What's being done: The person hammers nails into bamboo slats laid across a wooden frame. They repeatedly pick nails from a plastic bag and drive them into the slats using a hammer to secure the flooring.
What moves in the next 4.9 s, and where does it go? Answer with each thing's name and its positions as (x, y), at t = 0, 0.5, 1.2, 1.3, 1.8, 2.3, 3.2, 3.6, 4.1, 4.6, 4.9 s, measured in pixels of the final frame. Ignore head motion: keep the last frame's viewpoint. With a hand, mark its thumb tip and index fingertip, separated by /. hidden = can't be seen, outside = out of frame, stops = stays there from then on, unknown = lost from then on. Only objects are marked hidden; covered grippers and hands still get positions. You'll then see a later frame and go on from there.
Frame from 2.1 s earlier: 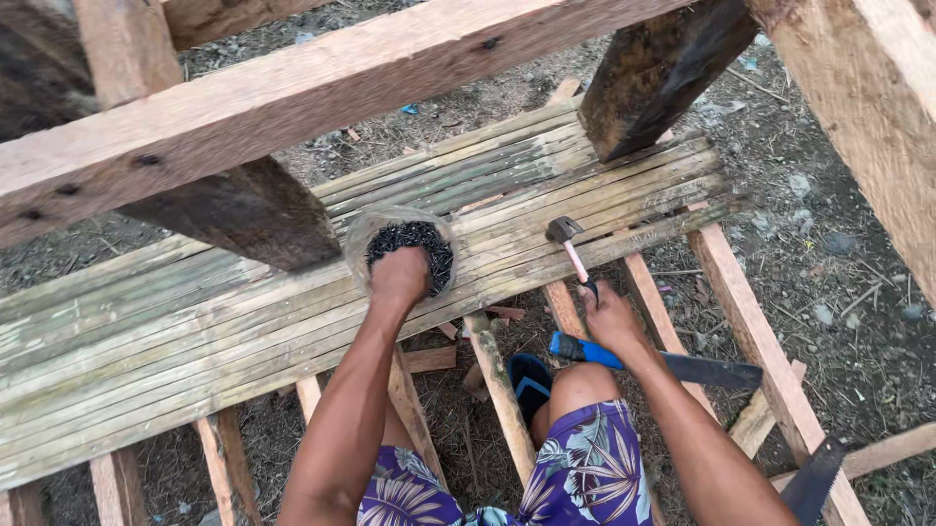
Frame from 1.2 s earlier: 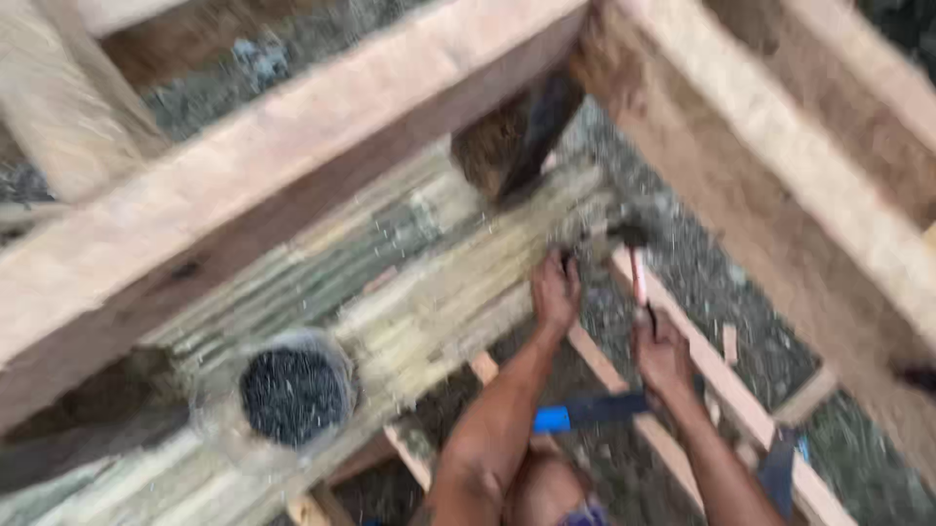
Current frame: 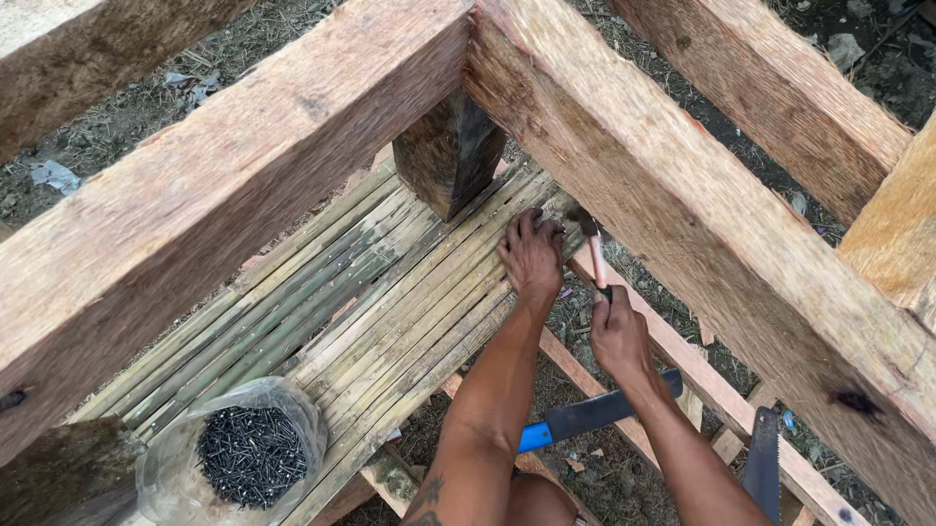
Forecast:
claw hammer with pink and black handle: (597, 260) (604, 284) (594, 254) (597, 252) (465, 362) (515, 358) (527, 303) (538, 297) (589, 286) (471, 342) (437, 383)
left hand: (562, 238)/(555, 226) (558, 264)/(532, 219) (555, 262)/(528, 217) (554, 264)/(523, 218) (296, 429)/(297, 419) (286, 420)/(292, 421) (488, 288)/(490, 281) (457, 304)/(456, 270) (438, 343)/(433, 312) (313, 404)/(315, 390) (307, 413)/(310, 411)
right hand: (601, 295)/(604, 299) (604, 303)/(590, 311) (592, 276)/(595, 282) (593, 282)/(605, 291) (482, 398)/(494, 384) (528, 395)/(541, 390) (549, 351)/(551, 357) (550, 344)/(559, 342) (559, 350)/(556, 346) (493, 378)/(507, 371) (461, 412)/(475, 400)

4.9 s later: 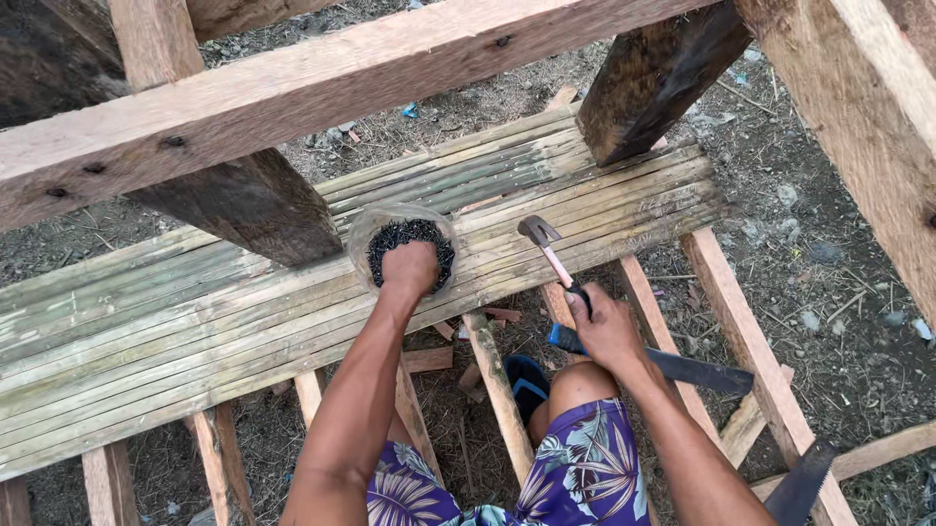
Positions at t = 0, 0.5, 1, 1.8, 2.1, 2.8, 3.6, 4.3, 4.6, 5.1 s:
claw hammer with pink and black handle: (557, 266) (585, 276) (582, 275) (587, 265) (571, 270) (620, 280) (541, 267) (630, 254) (723, 232) (773, 250)
left hand: (427, 262)/(427, 264) (415, 244)/(407, 241) (533, 249)/(531, 243) (531, 262)/(529, 244) (506, 261)/(514, 235) (496, 280)/(501, 246) (431, 272)/(426, 262) (570, 226)/(578, 217) (690, 191)/(694, 181) (701, 223)/(705, 217)
right hand: (571, 293)/(580, 294) (595, 307)/(604, 310) (595, 311)/(601, 312) (601, 299)/(606, 304) (588, 297)/(597, 297) (599, 298)/(606, 297) (559, 297)/(572, 304) (633, 294)/(637, 295) (718, 278)/(727, 278) (751, 276)/(747, 282)

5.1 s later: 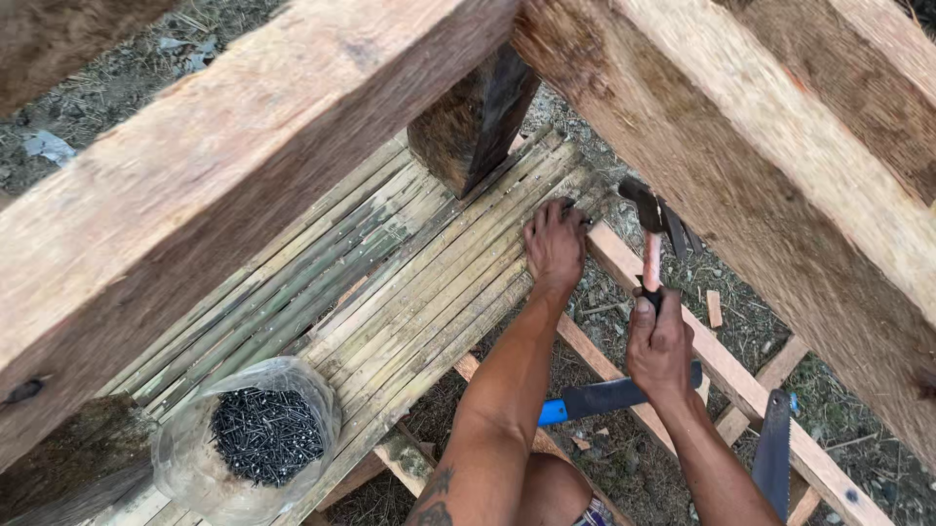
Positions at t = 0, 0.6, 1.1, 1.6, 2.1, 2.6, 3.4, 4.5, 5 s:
claw hammer with pink and black handle: (651, 256) (654, 274) (457, 364) (446, 386) (481, 370) (575, 328) (569, 315) (467, 392) (501, 389)
left hand: (577, 228)/(579, 218) (521, 273)/(529, 237) (280, 441)/(274, 424) (279, 424)/(278, 427) (388, 357)/(387, 353) (506, 288)/(500, 272) (441, 374)/(449, 339) (265, 441)/(274, 421) (420, 383)/(419, 373)
right hand: (638, 295)/(639, 296) (629, 296)/(634, 288) (488, 410)/(498, 404) (471, 439)/(485, 420) (500, 425)/(514, 409) (579, 372)/(580, 369) (577, 355)/(581, 329) (497, 432)/(508, 417) (524, 427)/(538, 420)

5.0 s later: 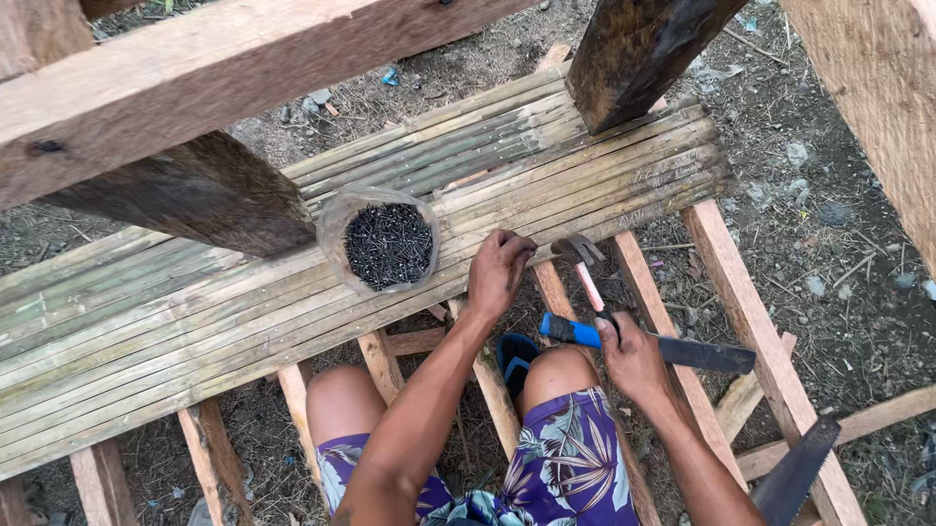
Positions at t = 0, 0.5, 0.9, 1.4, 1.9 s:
claw hammer with pink and black handle: (589, 285) (578, 264) (593, 262) (663, 269) (629, 295)
left hand: (527, 254)/(529, 247) (530, 252)/(530, 235) (504, 259)/(515, 215) (499, 261)/(508, 218) (561, 349)/(566, 323)
right hand: (599, 317)/(609, 322) (596, 304)/(601, 317) (602, 300)/(605, 302) (609, 310)/(607, 308) (626, 332)/(637, 329)

